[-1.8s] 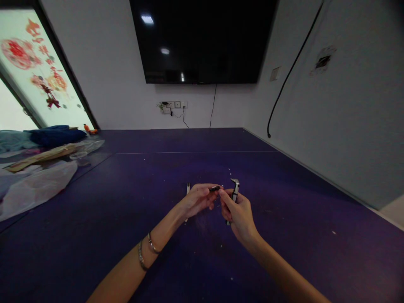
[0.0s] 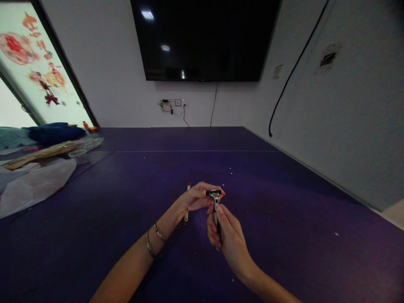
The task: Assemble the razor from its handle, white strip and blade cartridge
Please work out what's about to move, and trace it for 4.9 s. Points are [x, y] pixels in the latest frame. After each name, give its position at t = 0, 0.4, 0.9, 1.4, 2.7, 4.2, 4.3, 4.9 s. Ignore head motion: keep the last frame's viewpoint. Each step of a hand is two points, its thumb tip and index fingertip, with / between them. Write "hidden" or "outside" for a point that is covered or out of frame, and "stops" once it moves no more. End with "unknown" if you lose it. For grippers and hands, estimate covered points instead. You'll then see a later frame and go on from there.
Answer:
silver and black razor handle: [217, 216] [215, 218] [215, 217] [218, 214] [209, 215] [186, 178] [188, 180] [202, 190]
long white strip: [187, 203] [187, 203] [187, 203] [187, 203] [187, 203] [184, 207] [183, 208] [230, 177]
black blade cartridge: [213, 193] [212, 194] [213, 193] [216, 189] [205, 197] [190, 161] [192, 162] [206, 175]
left hand: [208, 194]/[222, 199] [205, 196]/[221, 201] [204, 192]/[225, 194] [202, 181]/[209, 179] [195, 193]/[194, 199] [192, 180]/[193, 181] [194, 182]/[196, 182] [206, 188]/[209, 189]
right hand: [218, 207]/[209, 215] [217, 209]/[208, 218] [216, 208]/[207, 215] [217, 202]/[210, 205] [207, 199]/[203, 208] [180, 200]/[185, 201] [182, 200]/[183, 202] [237, 183]/[229, 174]

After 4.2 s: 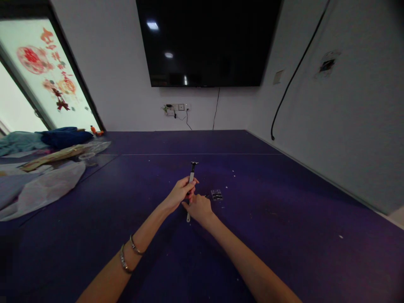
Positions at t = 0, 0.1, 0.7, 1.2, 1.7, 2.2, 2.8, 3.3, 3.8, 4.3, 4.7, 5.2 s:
silver and black razor handle: [191, 180] [193, 181] [207, 191] [209, 195] [213, 199] [215, 199] [215, 199] [214, 198] [213, 196] [214, 199] stops
long white strip: [189, 208] [189, 209] [233, 178] [241, 186] [236, 187] [236, 185] [235, 185] [235, 184] [235, 192] [230, 213] [226, 215] [227, 213]
black blade cartridge: [194, 163] [197, 164] [210, 177] [213, 183] [218, 189] [217, 186] [217, 185] [216, 183] [215, 180] [217, 183] stops
left hand: [197, 182]/[198, 182] [199, 184]/[201, 184] [211, 189]/[213, 191] [214, 193]/[215, 193] [220, 198]/[220, 199] [219, 196]/[219, 198] [220, 197]/[219, 200] [220, 196]/[219, 198] [220, 195]/[218, 196] [221, 197]/[219, 199] [221, 199]/[219, 201] [222, 202]/[221, 202]
right hand: [185, 202]/[189, 203] [186, 202]/[188, 203] [240, 184]/[233, 177] [247, 189]/[238, 183] [246, 189]/[236, 183] [245, 189]/[236, 183] [244, 188]/[235, 183] [242, 189]/[233, 182] [233, 191]/[228, 191] [230, 212]/[228, 217] [226, 218]/[226, 227] [225, 218]/[225, 226]

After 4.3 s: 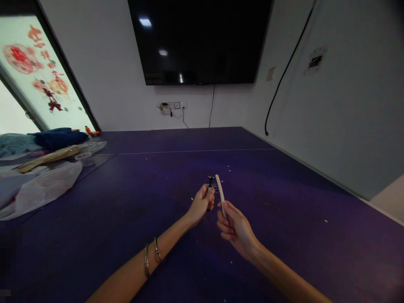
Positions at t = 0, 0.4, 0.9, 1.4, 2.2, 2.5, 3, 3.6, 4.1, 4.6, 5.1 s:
silver and black razor handle: [210, 192] [210, 193] [211, 194] [211, 196] [205, 202] [206, 202] [203, 196] [204, 193] [207, 197] [208, 194] [203, 190]
long white strip: [223, 202] [219, 204] [220, 202] [217, 203] [222, 186] [219, 188] [225, 187] [231, 186] [227, 188] [230, 183] [218, 192]
black blade cartridge: [211, 177] [211, 179] [212, 180] [210, 182] [206, 186] [206, 188] [205, 182] [210, 183] [210, 187] [209, 182] [209, 183]
left hand: [215, 189]/[214, 192] [216, 191]/[214, 193] [217, 194]/[216, 195] [217, 195]/[216, 195] [214, 198]/[208, 202] [213, 199]/[208, 202] [210, 193]/[207, 198] [213, 193]/[211, 194] [214, 197]/[214, 198] [213, 195]/[212, 195] [211, 192]/[213, 195]
right hand: [223, 202]/[222, 207] [219, 208]/[221, 216] [218, 207]/[219, 216] [216, 208]/[216, 216] [226, 186]/[229, 193] [224, 186]/[227, 193] [227, 187]/[231, 193] [234, 185]/[238, 192] [234, 186]/[236, 192] [234, 183]/[236, 189] [222, 200]/[216, 187]

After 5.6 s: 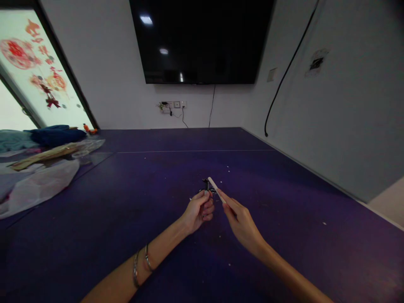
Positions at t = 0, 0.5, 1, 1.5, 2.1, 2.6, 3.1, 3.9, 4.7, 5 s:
silver and black razor handle: [206, 194] [206, 195] [201, 196] [202, 195] [201, 192] [189, 179] [190, 178] [191, 179] [200, 189] [201, 189]
long white strip: [220, 196] [222, 194] [218, 198] [220, 202] [218, 203] [228, 209] [214, 215] [207, 207] stops
black blade cartridge: [207, 180] [207, 180] [208, 184] [209, 183] [207, 181] [200, 191] [200, 191] [200, 191] hidden hidden
left hand: [211, 193]/[211, 197] [213, 194]/[210, 198] [210, 195]/[210, 193] [211, 195]/[211, 194] [210, 191]/[209, 189] [196, 178]/[195, 173] [196, 177]/[195, 172] [197, 179]/[197, 175] [207, 189]/[207, 186] [206, 189]/[207, 187]
right hand: [226, 203]/[217, 189] [225, 203]/[218, 190] [221, 207]/[216, 192] [221, 208]/[219, 193] [218, 210]/[217, 196] [222, 196]/[221, 204] [209, 203]/[210, 209] [204, 194]/[209, 200] [216, 195]/[212, 182] [216, 188]/[213, 185]

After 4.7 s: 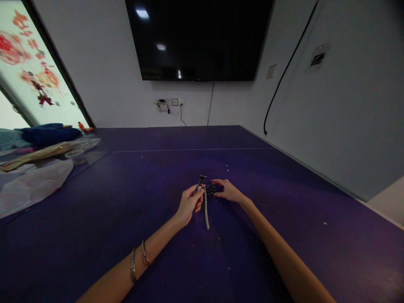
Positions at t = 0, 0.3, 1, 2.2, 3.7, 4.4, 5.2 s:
right hand: [215, 195]/[211, 181] [215, 188]/[212, 184] [212, 189]/[210, 190] [212, 190]/[213, 192] [212, 186]/[211, 189] [208, 182]/[206, 184] [204, 183]/[203, 185]

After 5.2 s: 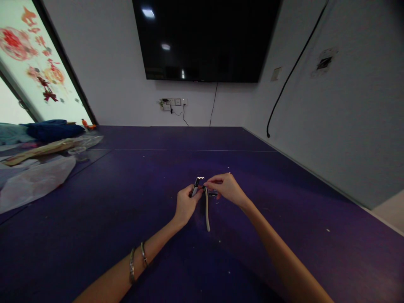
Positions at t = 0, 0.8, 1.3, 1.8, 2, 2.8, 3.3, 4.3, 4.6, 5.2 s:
silver and black razor handle: [194, 191] [206, 191] [208, 193] [209, 195] [209, 195] [198, 193] [191, 190] [205, 194] stops
black blade cartridge with green edge: [203, 187] [210, 176] [209, 176] [209, 179] [209, 179] [204, 188] [203, 188] [207, 178] stops
left hand: [203, 190]/[202, 190] [210, 194]/[209, 192] [213, 197]/[212, 195] [213, 198]/[212, 195] [212, 198]/[212, 195] [208, 192]/[206, 194] [201, 188]/[200, 191] [209, 195]/[212, 196] stops
right hand: [206, 184]/[205, 186] [215, 178]/[212, 174] [214, 181]/[211, 177] [215, 182]/[211, 179] [215, 182]/[212, 179] [210, 189]/[202, 186] [209, 194]/[204, 188] [214, 181]/[211, 177] stops

